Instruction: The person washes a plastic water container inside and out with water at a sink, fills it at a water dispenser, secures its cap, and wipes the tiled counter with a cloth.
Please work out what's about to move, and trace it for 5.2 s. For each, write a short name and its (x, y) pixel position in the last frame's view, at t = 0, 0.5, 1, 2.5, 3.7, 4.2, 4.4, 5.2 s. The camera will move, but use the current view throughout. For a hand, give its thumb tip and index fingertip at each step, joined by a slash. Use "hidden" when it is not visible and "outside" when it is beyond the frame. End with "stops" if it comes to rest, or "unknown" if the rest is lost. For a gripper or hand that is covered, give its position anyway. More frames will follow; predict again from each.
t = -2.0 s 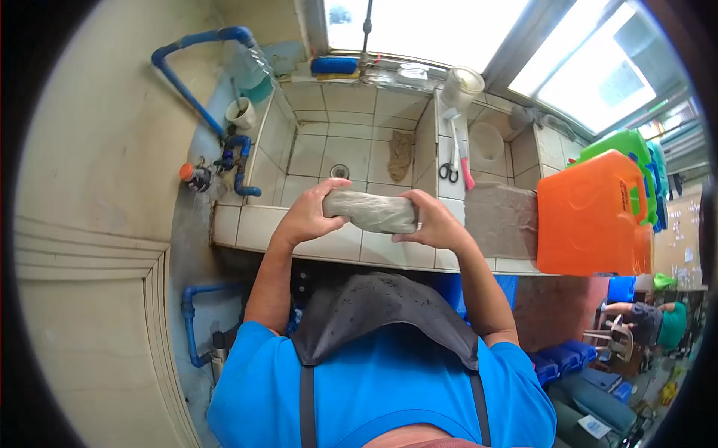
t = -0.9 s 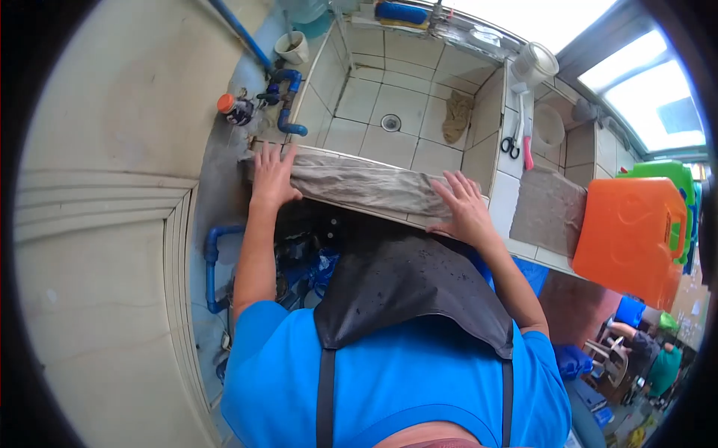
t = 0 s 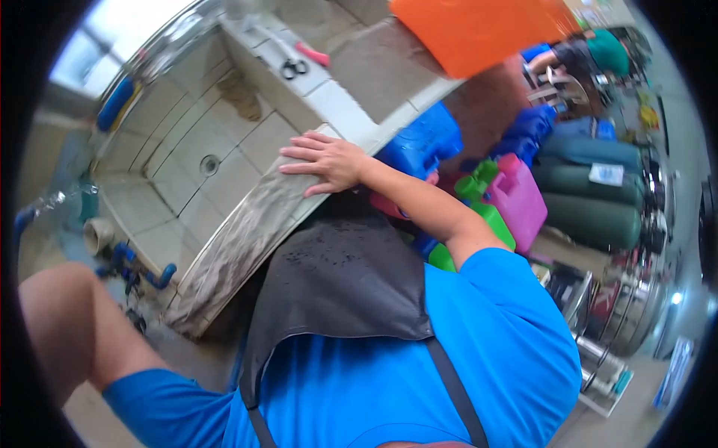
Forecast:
pink water container: (395, 202) (395, 202) (414, 188) (407, 197) (429, 30) (182, 134) (180, 147) (182, 130)
large pink screw cap: hidden (444, 201) hidden (435, 209) hidden (181, 178) (131, 200) (121, 168)
blue plastic seal strip: hidden (435, 203) hidden (425, 203) (574, 170) (177, 204) (130, 184) (137, 154)
small white cap seal: hidden hidden hidden (471, 175) (660, 72) (114, 106) (144, 95) (182, 65)
right hand: (308, 193)/(284, 166) (310, 194)/(293, 161) (444, 190)/(445, 189) (456, 183)/(455, 187) (610, 120)/(612, 93) (127, 132)/(136, 133) (137, 139)/(146, 139) (297, 21)/(298, 14)

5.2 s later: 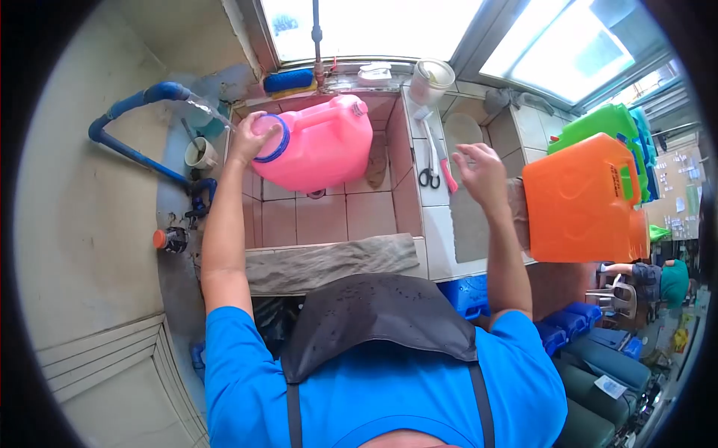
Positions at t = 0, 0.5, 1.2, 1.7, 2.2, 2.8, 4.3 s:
pink water container: (316, 143) (313, 140) (324, 140) (317, 148) (329, 149) (314, 151) (301, 154)
large pink screw cap: (266, 138) (269, 140) (280, 149) (270, 142) (270, 144) (271, 140) hidden
blue plastic seal strip: (284, 140) (285, 144) (273, 133) (289, 151) (288, 156) (284, 162) (321, 229)
pink-handled knife: (447, 169) (455, 173) (287, 156) (363, 82) hidden hidden hidden
small white cap seal: (360, 108) (351, 95) (363, 104) (362, 111) (361, 117) hidden hidden
left hand: (277, 128)/(262, 114) (249, 129)/(251, 125) (255, 142)/(259, 137) (260, 126)/(255, 120) (270, 122)/(271, 119) (253, 159)/(256, 161) (255, 137)/(251, 138)
right hand: (459, 154)/(463, 147) (449, 159)/(452, 155) (275, 147)/(269, 152) (367, 117)/(375, 91) (442, 180)/(450, 173) (317, 134)/(324, 116) (287, 117)/(301, 107)

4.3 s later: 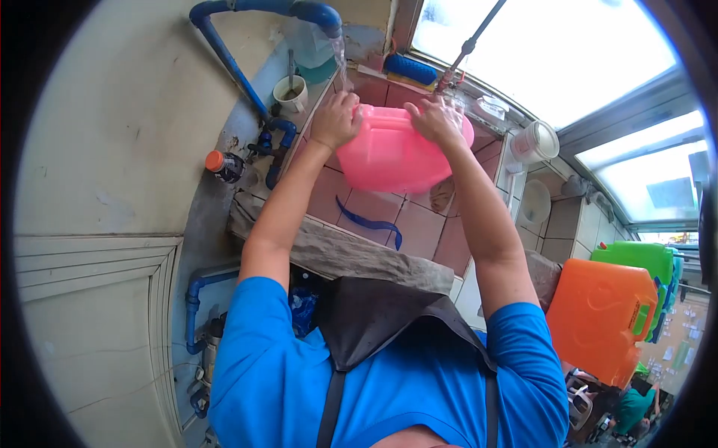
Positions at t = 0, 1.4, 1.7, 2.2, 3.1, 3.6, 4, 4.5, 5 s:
pink water container: (398, 149) (409, 147) (410, 148) (410, 148) (412, 149) (409, 155) (409, 155) (404, 153) (376, 163)
large pink screw cap: hidden hidden hidden hidden hidden hidden hidden (462, 142) (405, 110)
left hand: (364, 109)/(357, 107) (358, 101)/(359, 95) (356, 108)/(358, 103) (343, 147)/(340, 145) (355, 116)/(352, 112) (366, 126)/(361, 127) (359, 87)/(357, 92) (326, 95)/(328, 101) (366, 163)/(344, 168)
right hand: (403, 107)/(417, 104) (429, 105)/(443, 115) (428, 107)/(444, 114) (429, 107)/(443, 117) (427, 106)/(443, 115) (424, 108)/(438, 118) (423, 110)/(437, 119) (397, 135)/(406, 121) (325, 106)/(332, 108)

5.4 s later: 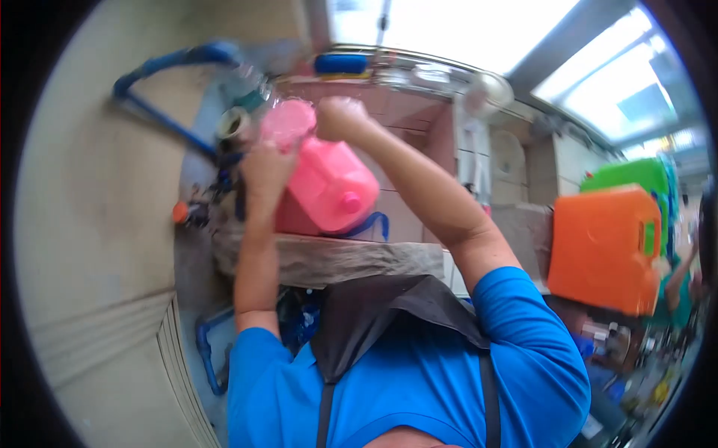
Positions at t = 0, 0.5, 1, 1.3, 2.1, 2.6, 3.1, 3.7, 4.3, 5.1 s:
pink water container: (328, 179) (345, 182) (338, 176) (337, 169) (327, 153) (343, 127) (338, 133) (335, 141) (339, 141) (344, 158)
large pink screw cap: (288, 122) (302, 116) (298, 109) (300, 111) (319, 101) (372, 93) (375, 97) (376, 102) (377, 107) (390, 131)
pale green sponge: hidden hidden hidden hidden hidden hidden (456, 60) (351, 87) (404, 87) (307, 112)
left hand: (305, 142)/(283, 149) (313, 119)/(314, 93) (308, 118)/(302, 90) (315, 125)/(313, 91) (315, 167)/(296, 158) (306, 120)/(304, 109) (319, 103)/(306, 104) (324, 113)/(304, 111) (326, 113)/(306, 115) (289, 85)/(296, 84)
right hand: (296, 140)/(316, 126) (327, 171)/(330, 157) (327, 173)/(329, 156) (327, 168)/(332, 147) (482, 77)/(486, 80) (479, 96)/(482, 91) (453, 74)/(452, 60) (339, 103)/(345, 83) (393, 75)/(405, 83) (299, 121)/(306, 109)

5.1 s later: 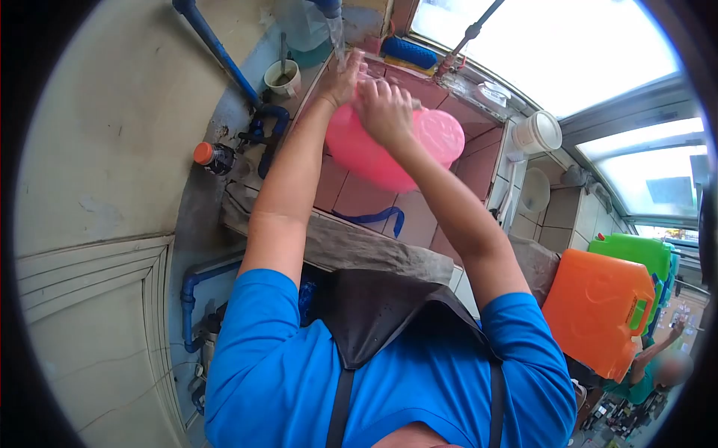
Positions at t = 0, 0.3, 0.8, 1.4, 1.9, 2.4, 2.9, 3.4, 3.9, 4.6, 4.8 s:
pink water container: (387, 147) (392, 143) (349, 146) (384, 146) (400, 148) (390, 162) (385, 117) (375, 118) (372, 130) (384, 139) (383, 138)
large pink screw cap: (441, 136) (443, 140) (316, 146) (325, 164) (344, 166) (317, 180) (325, 83) hidden hidden (362, 77) (362, 91)
pale green sponge: (370, 90) (386, 86) (331, 56) (416, 143) (429, 114) (435, 199) (540, 104) hidden hidden hidden hidden
left hand: (357, 56)/(362, 58) (363, 50)/(353, 48) (340, 111)/(325, 107) (344, 117)/(340, 121) (358, 124)/(359, 114) (337, 136)/(340, 124) (376, 101)/(381, 82) (360, 87)/(350, 64) (360, 86)/(344, 68) (380, 71)/(362, 58) (333, 71)/(319, 68)
right hand: (359, 96)/(369, 86) (379, 93)/(389, 88) (341, 73)/(349, 62) (405, 150)/(420, 139) (419, 130)/(433, 116) (448, 179)/(435, 186) (543, 95)/(545, 112) (545, 93)/(545, 112) (315, 42)/(314, 57) (372, 117)/(388, 110) (376, 118)/(395, 105)

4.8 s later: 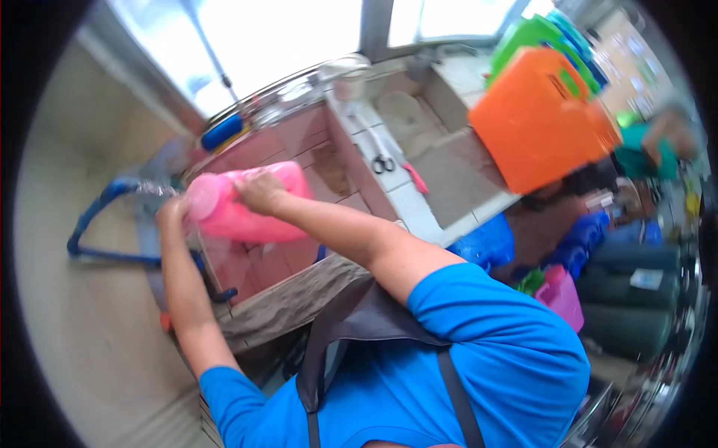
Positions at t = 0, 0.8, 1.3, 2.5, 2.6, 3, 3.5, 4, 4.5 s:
pink water container: (251, 205) (253, 219) (252, 216) (254, 210) (244, 222) (248, 230) (249, 231) (246, 230) (244, 233)
large pink screw cap: (204, 197) (202, 202) (186, 174) (427, 143) (436, 162) stops
white long-handled brush: (367, 132) (367, 132) (367, 132) (367, 132) (367, 132) (366, 122) (234, 180) (201, 177) (194, 201)
left hand: (194, 197)/(187, 203) (222, 210)/(202, 173) (195, 165)/(179, 165) (218, 184)/(199, 169) (215, 185)/(202, 166) (222, 194)/(180, 186) (230, 209)/(193, 231) stops
right hand: (233, 200)/(237, 178) (234, 204)/(238, 188) (229, 202)/(238, 187) (440, 135)/(438, 126) (447, 148)/(452, 142) (373, 130)/(381, 129) (246, 183)/(241, 179) (215, 178)/(217, 177) (193, 193)/(193, 188)

